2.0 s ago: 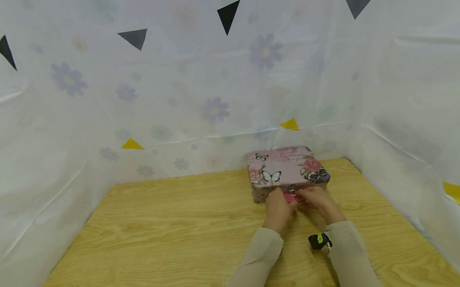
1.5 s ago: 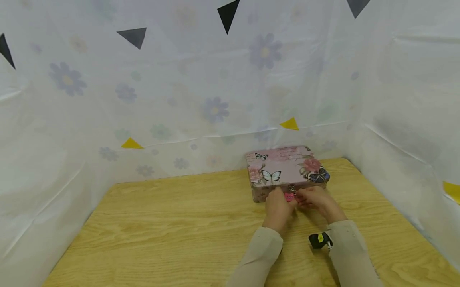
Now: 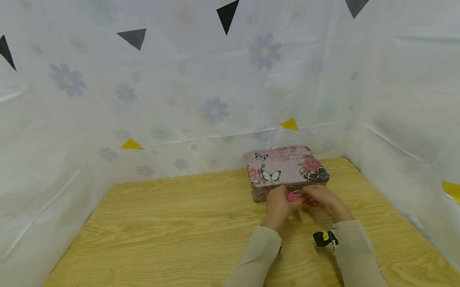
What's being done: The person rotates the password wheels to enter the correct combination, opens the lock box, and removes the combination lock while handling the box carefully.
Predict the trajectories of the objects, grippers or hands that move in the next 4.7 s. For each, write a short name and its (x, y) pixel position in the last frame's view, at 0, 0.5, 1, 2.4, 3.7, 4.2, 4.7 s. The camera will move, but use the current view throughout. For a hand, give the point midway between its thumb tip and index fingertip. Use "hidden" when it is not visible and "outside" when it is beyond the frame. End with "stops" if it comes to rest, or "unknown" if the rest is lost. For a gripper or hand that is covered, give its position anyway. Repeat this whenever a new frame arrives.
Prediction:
right hand: (302, 195) (302, 193) (302, 191) (304, 189) (300, 184) stops

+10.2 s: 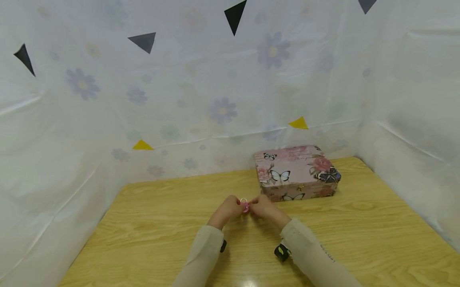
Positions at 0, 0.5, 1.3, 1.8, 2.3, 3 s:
left hand: (246, 209) (245, 210) (244, 211) (242, 211) (243, 213) (236, 207)
right hand: (251, 208) (249, 209) (250, 216) (249, 217) (247, 215) (254, 215)

